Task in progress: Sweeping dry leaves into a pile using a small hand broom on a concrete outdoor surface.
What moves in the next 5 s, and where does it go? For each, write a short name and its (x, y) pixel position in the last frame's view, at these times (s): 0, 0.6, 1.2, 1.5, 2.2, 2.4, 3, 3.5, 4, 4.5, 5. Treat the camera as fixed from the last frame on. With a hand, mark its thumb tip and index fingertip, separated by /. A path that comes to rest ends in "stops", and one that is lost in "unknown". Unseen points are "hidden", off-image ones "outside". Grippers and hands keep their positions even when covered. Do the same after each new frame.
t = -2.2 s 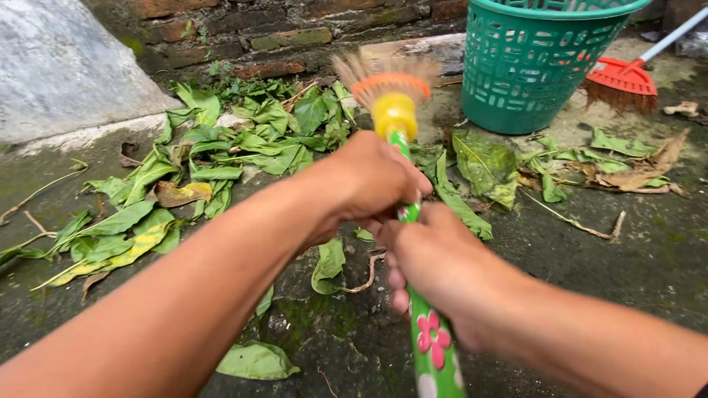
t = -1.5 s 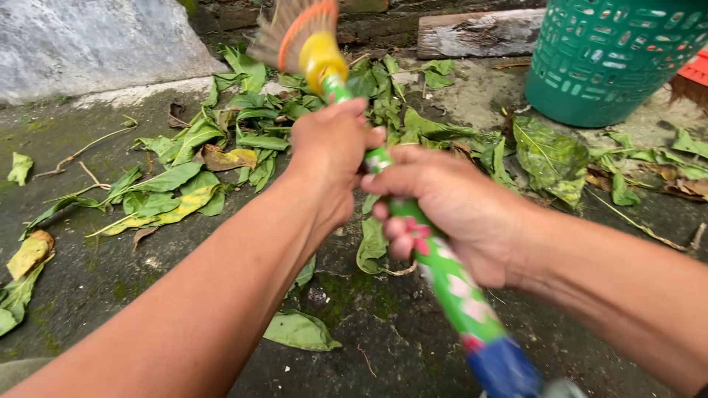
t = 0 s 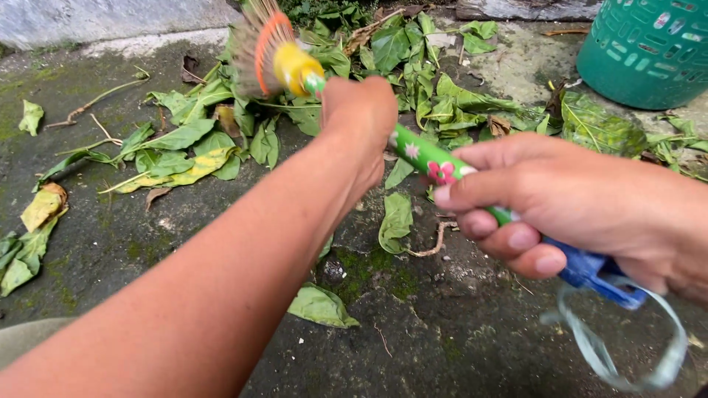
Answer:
hand broom with green floral handle: (405, 144) (411, 133) (367, 86) (405, 55) (329, 56) (332, 146) (319, 150) (269, 163) (273, 200) (259, 201) (237, 171)
pile of green leaves: (227, 116) (250, 120) (262, 114) (265, 105) (271, 102) (289, 85) (314, 91) (295, 86) (295, 95) (295, 95) (289, 82)
left hand: (375, 102)/(356, 104) (397, 99)/(392, 105) (423, 105)/(409, 98) (434, 103)/(441, 118) (386, 77)/(391, 85) (398, 163)/(402, 169) (380, 163)/(386, 178) (333, 187)/(333, 196) (326, 194)/(330, 201) (320, 223)/(318, 232) (295, 201)/(298, 208)
right hand: (431, 199)/(453, 209) (432, 168)/(444, 177) (419, 159)/(415, 169) (413, 151)/(404, 169) (397, 164)/(382, 160) (384, 206)/(389, 221) (368, 223)/(364, 236) (318, 257)/(318, 261) (310, 288)/(315, 295) (287, 293)/(294, 300) (259, 264)/(257, 272)

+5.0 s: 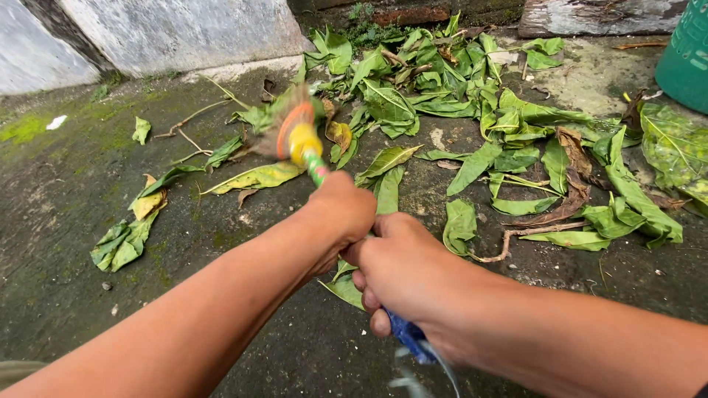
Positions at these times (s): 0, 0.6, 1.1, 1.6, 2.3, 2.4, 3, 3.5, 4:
hand broom with green floral handle: (322, 176) (340, 157) (321, 159) (377, 152) (457, 128) (467, 161) (593, 155) (596, 161) (606, 156)
pile of green leaves: (376, 99) (383, 104) (381, 102) (364, 101) (403, 78) (387, 84) (406, 106) (390, 123) (381, 105)
left hand: (364, 207)/(363, 215) (384, 185)/(382, 193) (371, 176)/(369, 177) (366, 188)/(373, 143) (433, 147)/(443, 94) (450, 172)/(457, 135) (564, 187)/(563, 169) (573, 192)/(601, 136) (558, 189)/(596, 140)
right hand: (346, 249)/(342, 257) (376, 234)/(372, 248) (380, 222)/(373, 234) (426, 154)/(437, 166) (486, 133)/(494, 148) (507, 162)/(507, 176) (666, 162)/(663, 180) (666, 169)/(672, 192) (626, 178)/(650, 204)

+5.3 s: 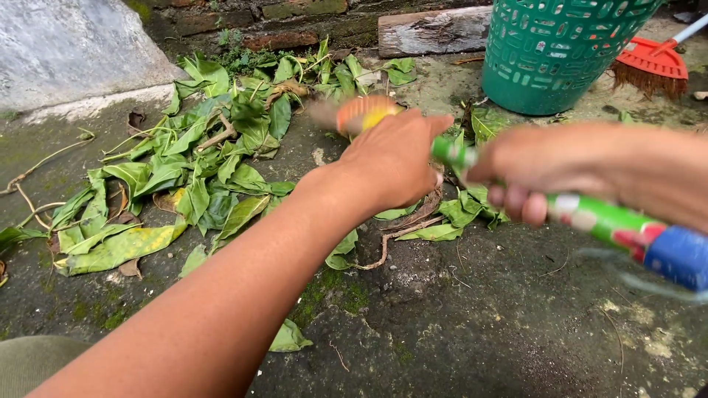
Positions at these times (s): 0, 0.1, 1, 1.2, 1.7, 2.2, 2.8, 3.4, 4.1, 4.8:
hand broom with green floral handle: (448, 153) (444, 196) (448, 140) (438, 156) (436, 160) (435, 171) (435, 128) (430, 125) (450, 177) (456, 108)
left hand: (432, 178)/(446, 121) (419, 186)/(437, 137) (399, 167)/(424, 113) (395, 174)/(423, 122) (406, 171)/(418, 96) (401, 172)/(412, 97) (400, 173)/(409, 94) (398, 165)/(405, 92) (398, 179)/(404, 111) (400, 173)/(403, 92)
right hand: (461, 177)/(472, 183) (450, 228)/(459, 224) (474, 191)/(490, 192) (475, 207)/(494, 195) (471, 210)/(481, 205) (460, 219)/(471, 203) (473, 173)/(489, 180) (458, 172)/(482, 173) (464, 222)/(482, 213) (508, 151)/(535, 157)

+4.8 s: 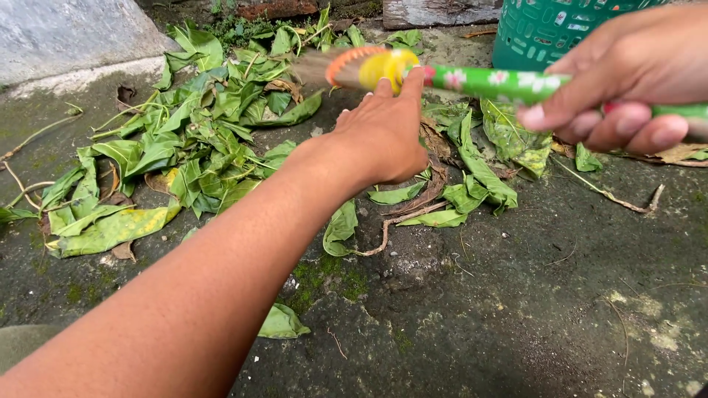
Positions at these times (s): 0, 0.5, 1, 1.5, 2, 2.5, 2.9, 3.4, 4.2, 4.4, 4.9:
hand broom with green floral handle: (476, 82) (465, 93) (441, 106) (408, 126) (367, 126) (341, 139) (328, 166) (315, 170) (311, 108) (323, 213) (282, 213)
pile of green leaves: (194, 133) (195, 128) (188, 138) (175, 137) (155, 132) (144, 131) (138, 144) (127, 129) (104, 134) (148, 136) (160, 105)
left hand: (410, 155)/(416, 63) (406, 147)/(408, 53) (397, 149)/(403, 60) (367, 151)/(380, 80) (341, 161)/(351, 137) (319, 180)/(318, 166) (316, 186)/(309, 170) (301, 208)/(287, 188) (317, 148)/(307, 117) (300, 242)/(298, 216) (258, 253)/(253, 224)
right hand: (533, 132)/(564, 139) (501, 146)/(517, 146) (469, 156)/(487, 156) (433, 182)/(453, 176) (417, 169)/(421, 157) (371, 177)/(388, 174) (347, 190)/(350, 190) (334, 209)/(337, 201) (338, 166)/(339, 161) (329, 239)/(333, 220) (282, 259)/(271, 237)

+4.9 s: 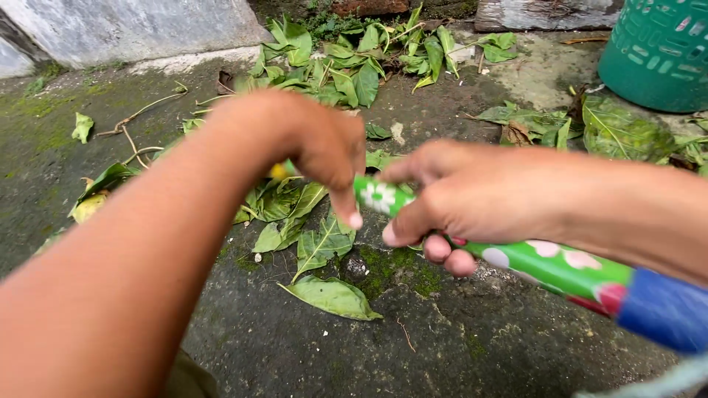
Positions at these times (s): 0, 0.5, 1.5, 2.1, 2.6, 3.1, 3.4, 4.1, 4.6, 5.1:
hand broom with green floral handle: (382, 197) (404, 161) (415, 134) (401, 157) (416, 126) (430, 127) (464, 64) (456, 129) (514, 113) (545, 87)
pile of green leaves: (293, 83) (301, 69) (247, 124) (259, 115) (256, 102) (263, 107) (252, 113) (263, 112) (272, 120) (284, 128)
left hand: (353, 232)/(345, 206) (394, 167)/(387, 131) (390, 142)/(381, 118) (400, 168)/(396, 156) (415, 142)/(407, 120) (427, 154)/(420, 141) (451, 103)/(443, 71) (438, 157)/(437, 97) (454, 158)/(447, 103) (545, 140)/(533, 71)
right hand: (389, 238)/(371, 217) (429, 190)/(401, 162) (415, 173)/(402, 157) (399, 177)/(404, 188) (416, 144)/(434, 159) (439, 134)/(451, 147) (495, 73)/(496, 84) (492, 128)/(491, 130) (534, 114)/(540, 134) (567, 82)/(588, 103)

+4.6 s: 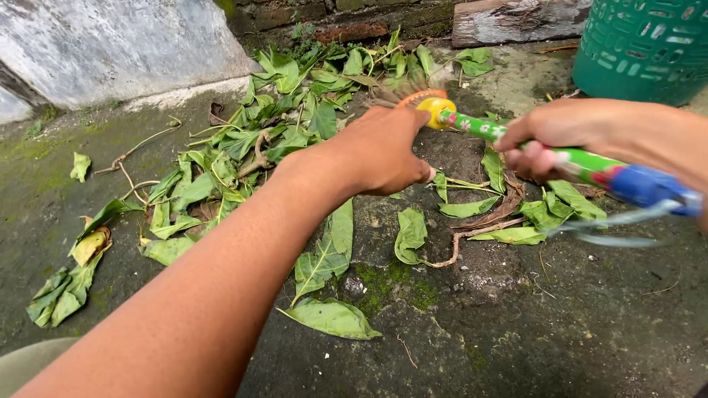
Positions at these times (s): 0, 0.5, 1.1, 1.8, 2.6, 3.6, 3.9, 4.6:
hand broom with green floral handle: (487, 130) (513, 107) (438, 66) (398, 69) (430, 68) (490, 169) (499, 145) (476, 225)
pile of green leaves: (254, 144) (267, 152) (268, 128) (228, 138) (222, 145) (277, 144) (277, 144) (275, 155)
left hand: (432, 177)/(423, 123) (515, 157)/(500, 93) (432, 97)/(417, 71) (407, 93)/(389, 79) (414, 100)/(392, 100) (476, 198)/(467, 181) (471, 174)/(468, 147) (446, 249)/(441, 212)
right hand: (506, 131)/(512, 150) (532, 102)/(552, 121) (455, 61)/(461, 76) (405, 57)/(416, 63) (456, 51)/(471, 65) (505, 187)/(484, 180) (522, 175)/(490, 160) (485, 258)/(463, 241)

